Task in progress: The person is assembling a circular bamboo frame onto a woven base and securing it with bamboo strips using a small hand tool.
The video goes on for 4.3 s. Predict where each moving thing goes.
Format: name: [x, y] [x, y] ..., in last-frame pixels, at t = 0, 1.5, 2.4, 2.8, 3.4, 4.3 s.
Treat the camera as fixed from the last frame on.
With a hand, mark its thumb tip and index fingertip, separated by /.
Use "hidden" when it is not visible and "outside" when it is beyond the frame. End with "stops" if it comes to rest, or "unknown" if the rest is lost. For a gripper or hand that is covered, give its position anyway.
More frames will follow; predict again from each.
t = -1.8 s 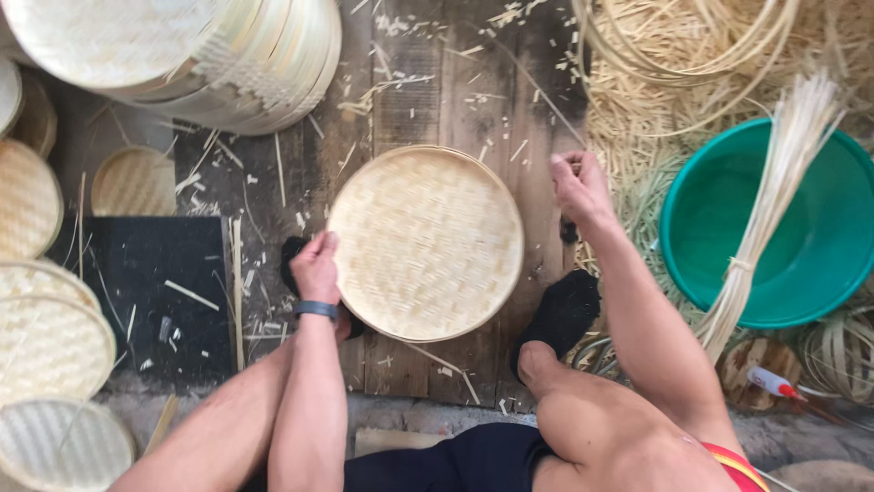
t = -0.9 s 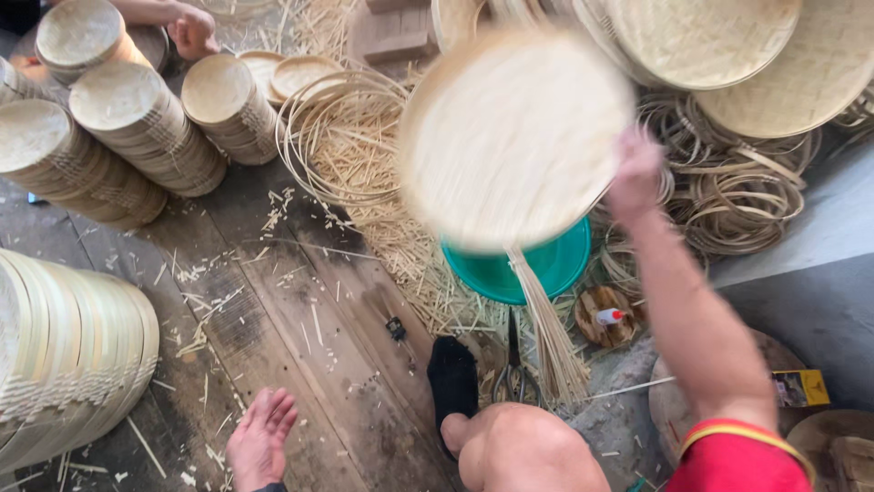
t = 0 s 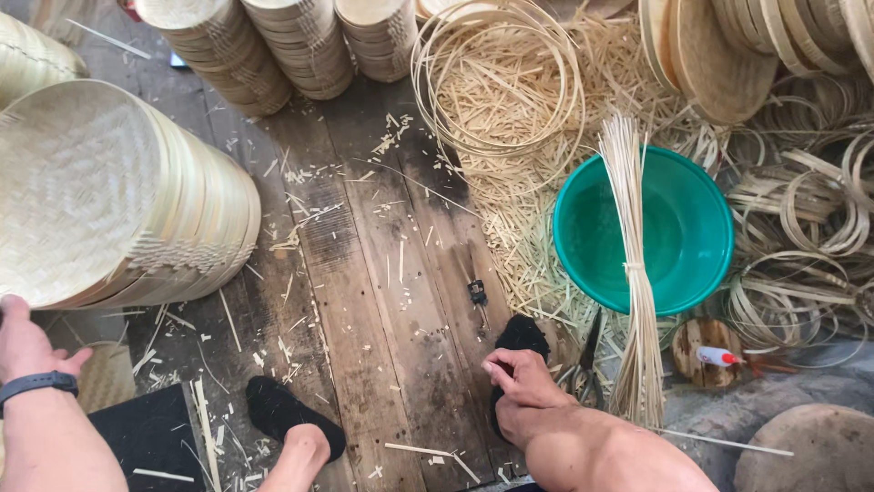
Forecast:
round woven bamboo tray: [68, 191] [350, 297] [388, 304] [400, 309] [398, 316] [391, 319]
bamboo hoop: hidden [421, 189] [374, 311] [386, 310] [384, 316] [377, 313]
wooden clamp with black band: [477, 292] [477, 292] [477, 292] [478, 273] [402, 235] [294, 212]
left hand: [11, 309]/[19, 304] [286, 364]/[285, 345] [321, 279]/[299, 250] [331, 263]/[326, 253] [335, 260]/[332, 253] [334, 256]/[326, 257]
right hand: [487, 365]/[485, 366] [538, 262]/[531, 254] [445, 338]/[439, 323] [472, 277]/[488, 258] [420, 224]/[417, 215] [326, 174]/[336, 197]

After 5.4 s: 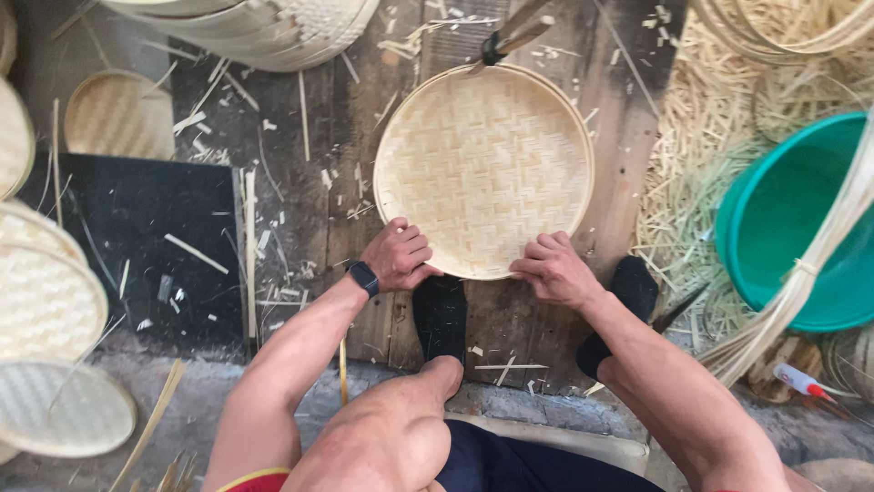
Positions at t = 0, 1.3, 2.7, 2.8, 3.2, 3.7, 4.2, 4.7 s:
round woven bamboo tray: [483, 172] [498, 162] [497, 155] [494, 157] [497, 169] [497, 171] [506, 170] [500, 149]
bamboo hoop: [483, 174] [498, 163] [497, 156] [493, 158] [500, 169] [501, 170] [507, 170] [500, 149]
left hand: [438, 272]/[419, 263] [437, 268]/[422, 254] [445, 260]/[430, 246] [444, 264]/[424, 248] [450, 269]/[431, 250] [459, 265]/[437, 247] [463, 267]/[442, 247] [469, 253]/[447, 234]
right hand: [519, 275]/[516, 271] [554, 268]/[545, 263] [518, 268]/[518, 266] [521, 267]/[524, 265] [476, 99]/[488, 63] [485, 72]/[501, 71] [566, 90]/[584, 91] [601, 135]/[630, 105]

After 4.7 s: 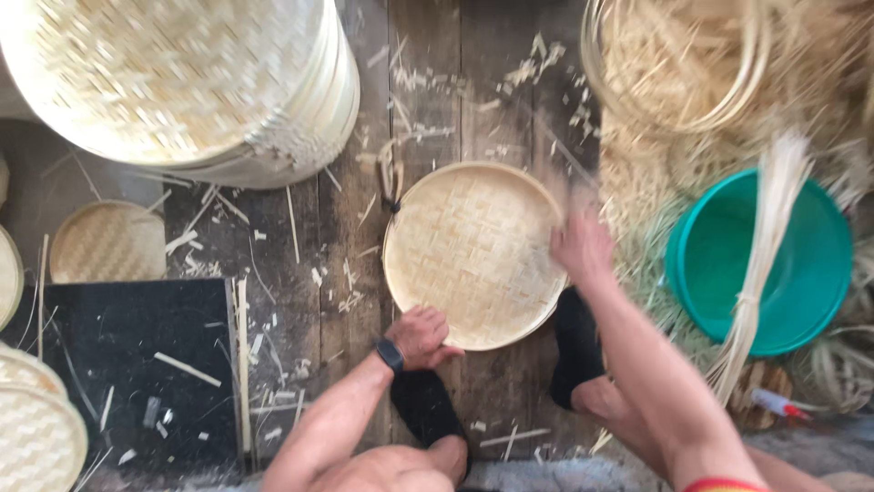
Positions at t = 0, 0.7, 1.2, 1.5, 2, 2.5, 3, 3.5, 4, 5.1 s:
round woven bamboo tray: [475, 256] [486, 230] [483, 215] [485, 218] [492, 214] [489, 211] [490, 220] [488, 232] [483, 229] [474, 226]
bamboo hoop: [475, 256] [486, 230] [483, 215] [485, 218] [492, 214] [489, 211] [490, 220] [488, 232] [483, 229] [474, 226]
left hand: [462, 354]/[439, 338] [475, 320]/[454, 313] [474, 305]/[455, 305] [472, 306]/[455, 304] [455, 297]/[448, 291] [457, 301]/[450, 290] [459, 304]/[454, 298] [464, 318]/[455, 310] [457, 314]/[451, 308] [435, 314]/[429, 313]
right hand: [558, 233]/[575, 207] [501, 319]/[503, 317] [502, 308]/[506, 308] [502, 311]/[507, 294] [505, 308]/[508, 302] [480, 315]/[483, 305] [475, 312]/[481, 307] [477, 326]/[481, 319] [479, 323]/[477, 318] [461, 327]/[459, 322]

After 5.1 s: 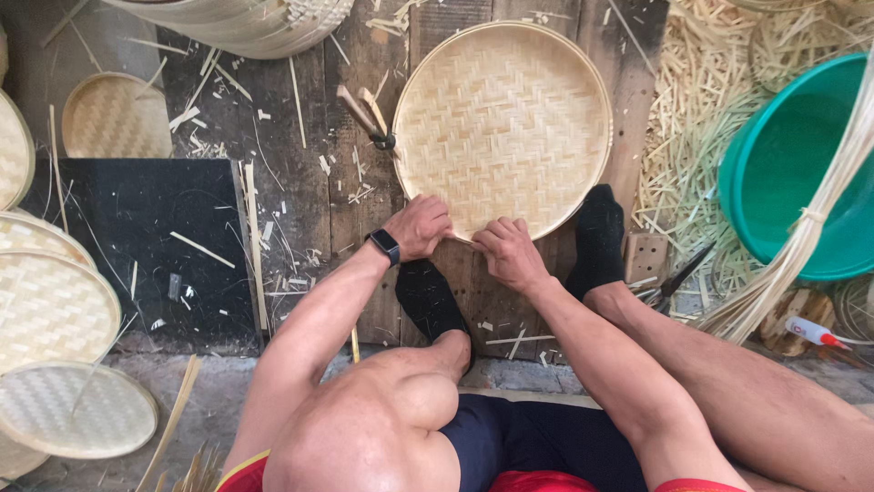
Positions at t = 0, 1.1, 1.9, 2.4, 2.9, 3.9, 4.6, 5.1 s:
round woven bamboo tray: [503, 131] [496, 136] [491, 133] [487, 139] [495, 115] [454, 182] [470, 173] [476, 182]
bamboo hoop: [503, 131] [496, 136] [491, 133] [487, 139] [495, 115] [454, 182] [470, 173] [476, 182]
left hand: [450, 231]/[444, 229] [451, 234]/[447, 214] [412, 191]/[395, 187] [481, 249]/[466, 244] [477, 223]/[464, 208] [283, 189]/[242, 177] [396, 202]/[382, 209] [401, 207]/[376, 213]
right hand: [477, 248]/[475, 242] [490, 249]/[503, 238] [487, 226]/[495, 221] [505, 246]/[517, 228] [519, 219]/[532, 208] outside [560, 148]/[580, 162] [556, 143]/[582, 161]

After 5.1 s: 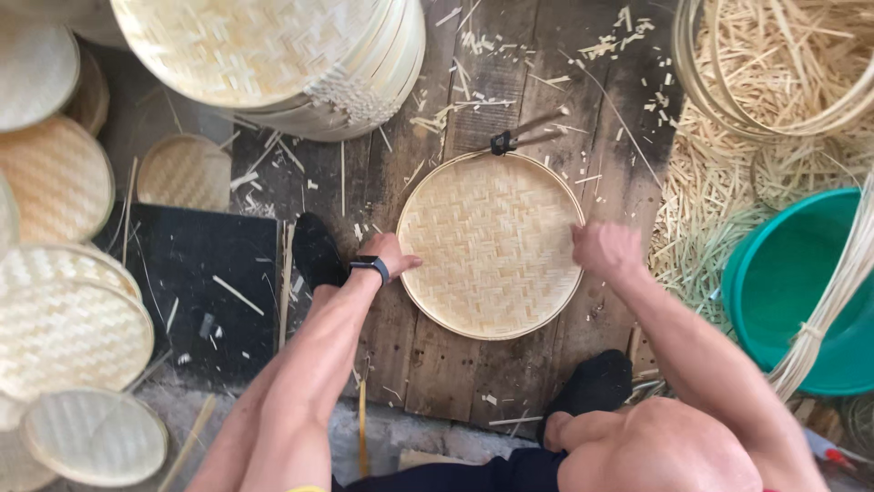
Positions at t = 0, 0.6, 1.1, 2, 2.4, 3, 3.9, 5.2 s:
round woven bamboo tray: [492, 246] [497, 257] [498, 249] [503, 235] [506, 227] [488, 199] [487, 200] [490, 215]
bamboo hoop: [492, 246] [497, 257] [498, 249] [503, 235] [506, 227] [488, 199] [487, 200] [485, 212]
wooden clamp with black band: [505, 141] [560, 71] [599, 209] [747, 252] [761, 351] [654, 188] stops
left hand: [418, 260]/[394, 261] [418, 244]/[400, 250] [424, 242]/[408, 247] [426, 236]/[406, 239] [535, 326]/[520, 323] [500, 306]/[492, 293] [427, 255]/[414, 255] [425, 273]/[416, 268]
right hand: [570, 223]/[593, 242] [580, 84]/[594, 108] [570, 233]/[551, 225] [713, 277]/[664, 278] [726, 365]/[695, 321] [605, 255]/[615, 237] [570, 259]/[586, 254] [545, 278]/[556, 279]

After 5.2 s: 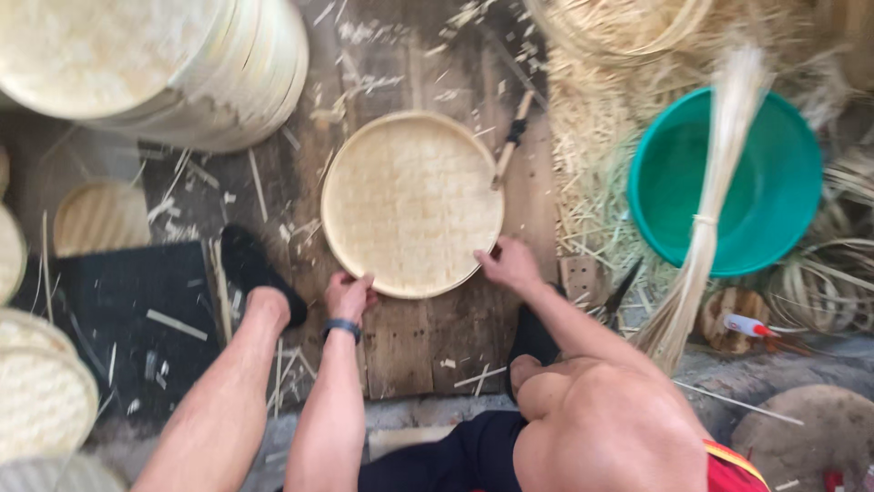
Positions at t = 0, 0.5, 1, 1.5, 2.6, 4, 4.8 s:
round woven bamboo tray: [412, 205] [527, 237] outside outside outside hidden hidden
round woven bamboo tray: [102, 41] [102, 41] [102, 41] [102, 41] outside [434, 282] [434, 282]
bamboo hoop: [412, 205] [514, 228] hidden hidden hidden hidden hidden
bamboo hoop: hidden hidden hidden hidden hidden outside [422, 293]
left hand: [369, 276]/[361, 274] [362, 269]/[373, 284] [378, 271]/[379, 281] [312, 221]/[309, 234] [13, 79]/[13, 37] [317, 271]/[299, 265] [341, 269]/[347, 253]
right hand: [477, 252]/[488, 251] [635, 217]/[631, 215] [826, 259]/[794, 259] [521, 330]/[521, 321] [525, 321]/[527, 321] [653, 50]/[641, 58] [471, 251]/[463, 213]

